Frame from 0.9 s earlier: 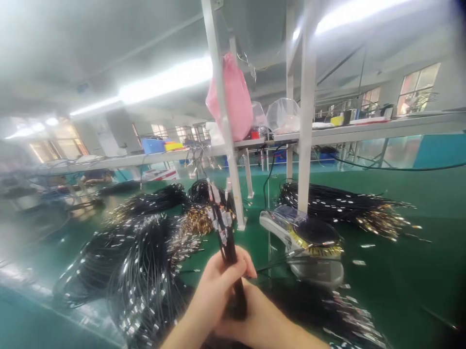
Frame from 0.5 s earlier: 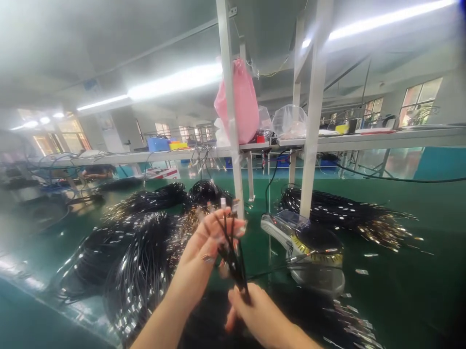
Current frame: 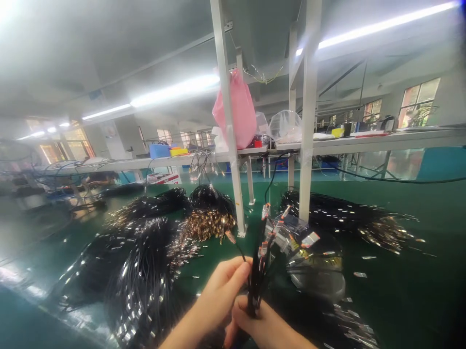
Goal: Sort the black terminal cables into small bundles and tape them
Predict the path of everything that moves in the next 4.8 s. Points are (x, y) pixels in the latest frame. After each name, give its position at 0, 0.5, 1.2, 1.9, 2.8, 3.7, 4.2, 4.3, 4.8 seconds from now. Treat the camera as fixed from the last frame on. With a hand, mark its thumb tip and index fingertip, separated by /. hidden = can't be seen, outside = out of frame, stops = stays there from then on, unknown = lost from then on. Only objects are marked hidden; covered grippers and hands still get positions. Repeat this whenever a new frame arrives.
bundle of black cables with white connectors: (258, 271) (260, 274) (264, 274) (269, 280) (254, 280) (251, 284) (262, 291) (261, 309) outside
left hand: (251, 259)/(261, 264) (242, 230)/(245, 237) (258, 253)/(261, 254) (261, 289)/(259, 282) (272, 256)/(271, 255) (280, 287)/(276, 266) (305, 285)/(295, 287) (295, 288)/(286, 291) outside
right hand: (230, 305)/(234, 332) (226, 319)/(232, 341) (234, 307)/(227, 333) (235, 313)/(229, 342) (232, 341)/outside (231, 347)/outside outside outside/(250, 327) (325, 334)/outside

